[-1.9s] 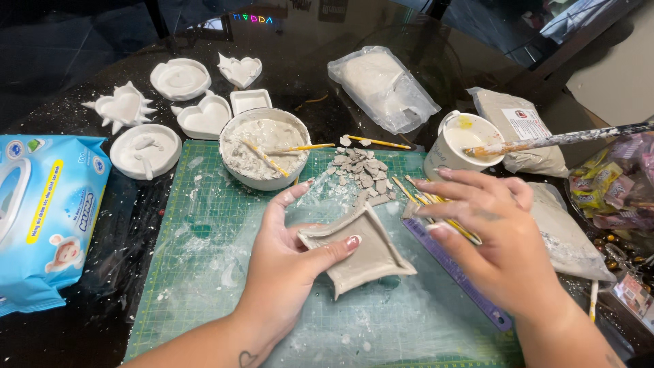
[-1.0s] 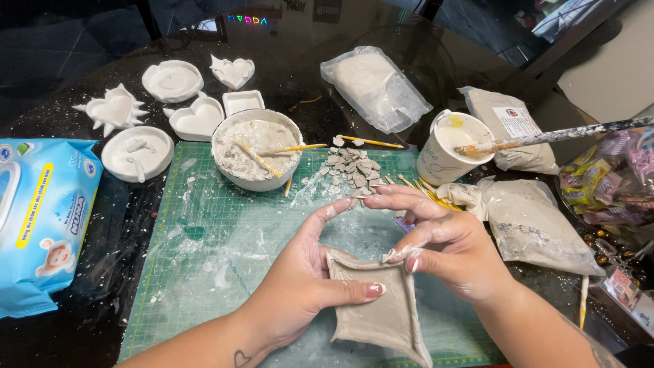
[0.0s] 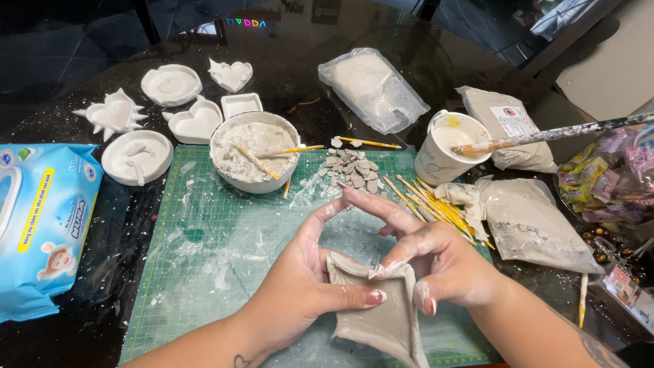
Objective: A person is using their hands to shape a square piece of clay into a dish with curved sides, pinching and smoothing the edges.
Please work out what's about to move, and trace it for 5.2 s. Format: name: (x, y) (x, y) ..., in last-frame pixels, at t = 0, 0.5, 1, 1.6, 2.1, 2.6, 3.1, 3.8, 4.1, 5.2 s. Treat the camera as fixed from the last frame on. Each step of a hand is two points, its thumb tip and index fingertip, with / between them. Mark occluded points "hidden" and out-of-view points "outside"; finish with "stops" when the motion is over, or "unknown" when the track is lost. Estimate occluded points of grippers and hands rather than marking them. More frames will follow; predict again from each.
square gray clay dish: (377, 310) (378, 308) (379, 313) (366, 305) (364, 297) (367, 297) (372, 308) (378, 317) (373, 313) (370, 291)
left hand: (377, 298)/(351, 203) (376, 295)/(354, 203) (378, 302)/(358, 205) (369, 290)/(350, 202) (366, 280)/(339, 195) (367, 281)/(342, 194) (373, 294)/(349, 200) (377, 303)/(355, 199) (375, 306)/(355, 199) (374, 291)/(325, 199)
right hand: (424, 303)/(382, 277) (409, 264)/(408, 267) (411, 277)/(402, 279) (412, 301)/(383, 263) (411, 311)/(379, 253) (429, 279)/(380, 245) (442, 259)/(411, 240) (494, 304)/(426, 243) (419, 312)/(401, 288) (420, 284)/(413, 293)

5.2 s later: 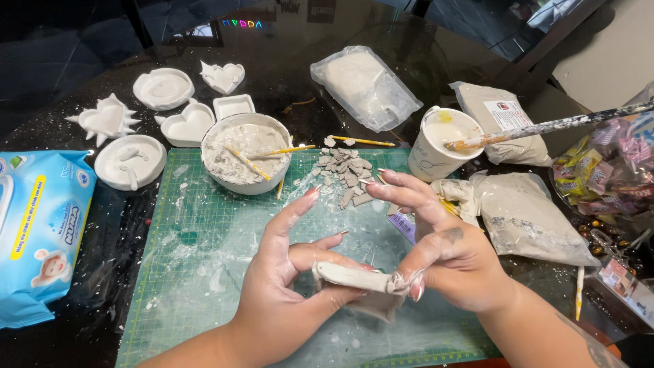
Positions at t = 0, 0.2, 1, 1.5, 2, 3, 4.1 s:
square gray clay dish: (360, 287) (358, 286) (364, 293) (367, 302) (369, 304) (366, 302) (365, 297)
left hand: (364, 287)/(314, 197) (365, 284)/(325, 206) (370, 289)/(315, 199) (375, 299)/(316, 193) (374, 298)/(315, 189) (373, 296)/(309, 183) (372, 293)/(309, 183)
right hand: (409, 279)/(402, 288) (403, 258)/(403, 288) (409, 260)/(408, 287) (411, 283)/(412, 297) (444, 273)/(436, 267) (408, 274)/(411, 288) (452, 273)/(437, 267)

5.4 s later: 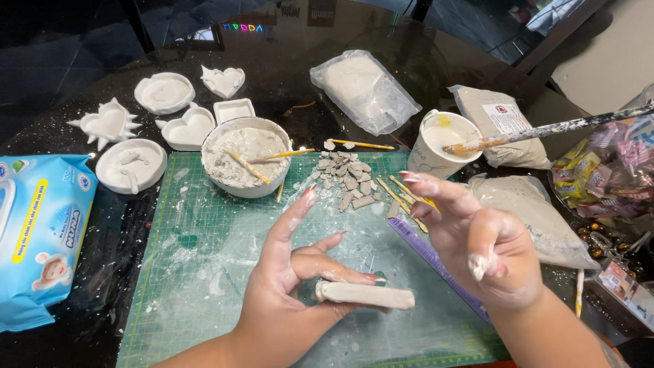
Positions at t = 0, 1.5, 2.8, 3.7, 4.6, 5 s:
square gray clay dish: (365, 295) (344, 274) (345, 281) (352, 283) (347, 279) (331, 285)
left hand: (370, 298)/(307, 196) (346, 261)/(296, 191) (347, 263)/(306, 198) (351, 266)/(310, 197) (350, 264)/(304, 185) (339, 269)/(302, 195)
right hand: (488, 264)/(479, 273) (408, 216)/(377, 198) (382, 273)/(361, 241) (409, 223)/(369, 210) (404, 217)/(381, 209) (398, 261)/(375, 224)

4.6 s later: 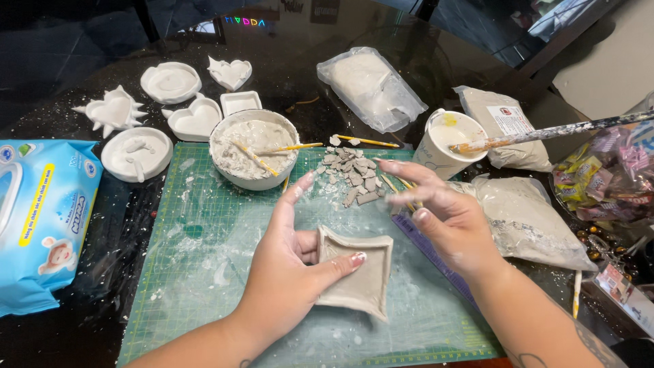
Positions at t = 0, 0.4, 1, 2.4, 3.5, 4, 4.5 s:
square gray clay dish: (354, 273) (337, 278) (337, 284) (337, 297) (327, 230) (343, 262) (360, 252)
left hand: (358, 257)/(313, 178) (346, 262)/(309, 190) (348, 268)/(330, 204) (348, 287)/(339, 208) (332, 220)/(295, 164) (353, 251)/(343, 179) (362, 220)/(359, 178)
right hand: (413, 213)/(390, 204) (407, 256)/(384, 219) (368, 295)/(357, 252) (374, 274)/(382, 284) (412, 202)/(406, 193) (415, 193)/(359, 203) (416, 191)/(358, 213)

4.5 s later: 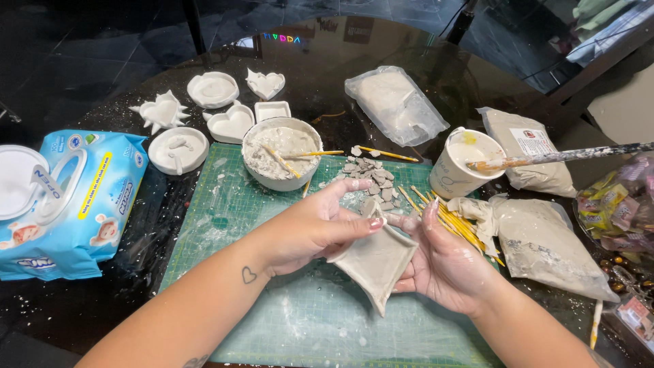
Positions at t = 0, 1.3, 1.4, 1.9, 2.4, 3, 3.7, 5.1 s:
square gray clay dish: (374, 258) (380, 286) (385, 284) (385, 232) (379, 232) (380, 244) (388, 264) (379, 250)
left hand: (378, 225)/(378, 187) (354, 199)/(377, 230) (337, 183)/(372, 226) (375, 232)/(371, 215) (377, 238)/(346, 203) (376, 248)/(360, 209) (386, 266)/(370, 212) (376, 253)/(350, 210)
right hand: (433, 204)/(375, 222) (430, 214)/(358, 247) (442, 210)/(360, 242) (478, 204)/(386, 204) (464, 218)/(382, 203) (428, 241)/(403, 210) (433, 248)/(431, 239) (475, 156)/(469, 183)

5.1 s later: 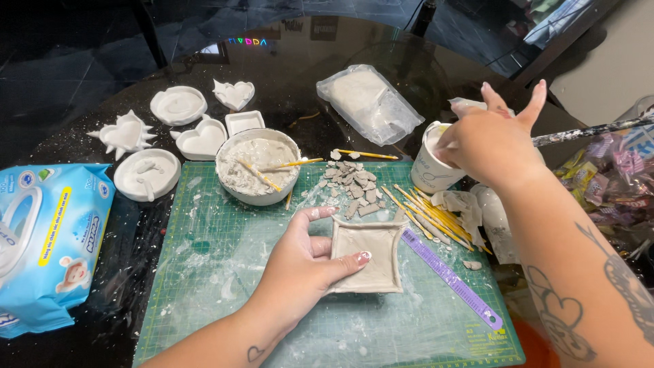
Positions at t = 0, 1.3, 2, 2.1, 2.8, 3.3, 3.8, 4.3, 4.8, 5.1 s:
square gray clay dish: (367, 256) (377, 267) (380, 268) (380, 270) (381, 271) (381, 276) (376, 267) stops
left hand: (365, 259)/(334, 217) (375, 270)/(352, 222) (376, 271)/(355, 224) (378, 272)/(355, 223) (379, 273)/(357, 224) (380, 278)/(360, 228) (374, 270)/(351, 222) stops
right hand: (452, 148)/(448, 175) (429, 215)/(429, 220) (444, 217)/(443, 221) (432, 243)/(423, 194) (430, 250)/(422, 195) (423, 243)/(424, 245) (482, 183)/(481, 188) (454, 207)/(473, 217) (456, 212)/(479, 219) (475, 191)/(483, 202)

